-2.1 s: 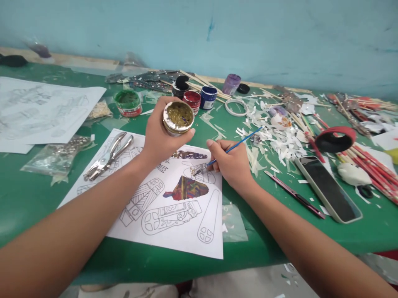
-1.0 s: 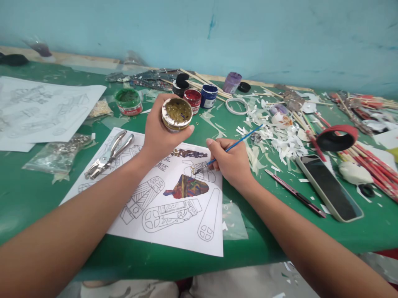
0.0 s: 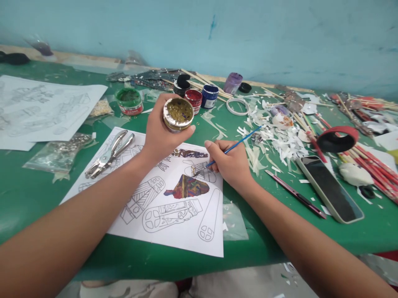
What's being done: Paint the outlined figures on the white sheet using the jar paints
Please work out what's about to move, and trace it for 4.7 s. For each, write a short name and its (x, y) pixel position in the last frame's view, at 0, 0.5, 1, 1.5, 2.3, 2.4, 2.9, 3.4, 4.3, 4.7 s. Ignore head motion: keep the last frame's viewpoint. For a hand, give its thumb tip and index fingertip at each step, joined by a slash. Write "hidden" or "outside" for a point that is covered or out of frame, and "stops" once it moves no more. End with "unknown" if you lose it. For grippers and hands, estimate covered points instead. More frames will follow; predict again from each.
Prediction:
right hand: (205, 142)/(215, 162) (205, 141)/(215, 161) (207, 141)/(216, 161) (206, 142)/(215, 162) (207, 141)/(217, 162) (207, 141)/(217, 162) (207, 142)/(218, 162) (208, 141)/(221, 162) (207, 134)/(214, 156) (207, 134)/(213, 156)

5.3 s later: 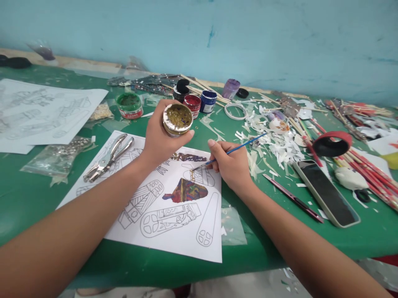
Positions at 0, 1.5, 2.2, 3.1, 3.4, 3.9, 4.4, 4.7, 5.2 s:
ochre paint jar: (178, 120) (152, 106) (154, 110) (152, 99) stops
dark blue paint jar: (208, 102) (208, 102) (208, 102) (208, 102) (211, 95) (214, 78) (189, 133) (192, 130) (193, 130)
thin blue paintbrush: (229, 151) (238, 145) (232, 145) (228, 143) (226, 143) (251, 138) (276, 119) (262, 126) (266, 126)
left hand: (196, 132)/(183, 112) (180, 114)/(147, 90) (160, 121)/(140, 104) (214, 97)/(215, 52) (214, 102)/(214, 61) (218, 94)/(220, 17) (189, 141)/(191, 109) (192, 142)/(196, 116) (198, 141)/(197, 115)
right hand: (206, 138)/(213, 160) (221, 125)/(217, 153) (215, 126)/(212, 155) (219, 124)/(213, 151) (214, 126)/(212, 151) (246, 113)/(230, 145) (292, 81)/(250, 123) (268, 96)/(242, 129) (254, 97)/(236, 128)

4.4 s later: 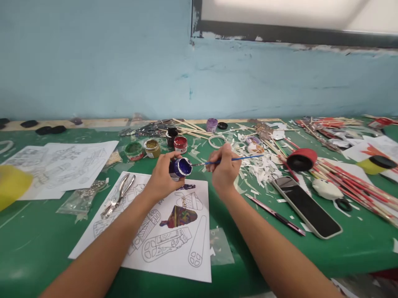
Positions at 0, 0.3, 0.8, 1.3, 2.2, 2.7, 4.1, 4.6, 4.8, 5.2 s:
dark blue paint jar: (180, 168) (183, 166) (183, 166) (183, 166) (188, 170) (188, 170) (188, 170) stops
thin blue paintbrush: (228, 160) (226, 162) (228, 161) (232, 160) (223, 163) stops
left hand: (181, 175)/(179, 153) (184, 175)/(184, 156) (187, 174)/(183, 156) (187, 176)/(184, 157) (193, 181)/(189, 161) stops
right hand: (228, 139)/(215, 162) (224, 143)/(214, 164) (216, 144)/(210, 163) (225, 142)/(214, 163) (207, 149)/(204, 167) (207, 146)/(204, 165) (210, 145)/(206, 164) stops

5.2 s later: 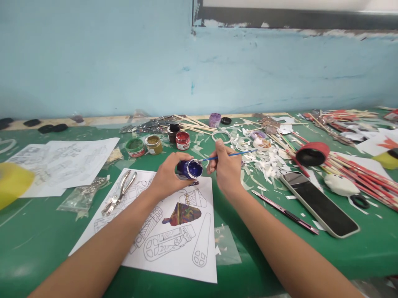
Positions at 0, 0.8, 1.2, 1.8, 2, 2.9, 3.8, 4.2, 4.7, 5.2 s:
dark blue paint jar: (190, 170) (190, 170) (189, 168) (187, 166) (187, 166) (184, 160) stops
thin blue paintbrush: (226, 156) (227, 155) (226, 156) (230, 154) (230, 154) (213, 172) stops
left hand: (195, 178)/(190, 160) (196, 179)/(191, 161) (196, 177)/(190, 159) (193, 175)/(186, 158) (193, 174)/(186, 157) (191, 169)/(182, 154) stops
right hand: (215, 137)/(212, 157) (214, 138)/(214, 157) (212, 138)/(213, 157) (223, 135)/(217, 156) (225, 134)/(218, 155) (194, 165)/(205, 182) stops

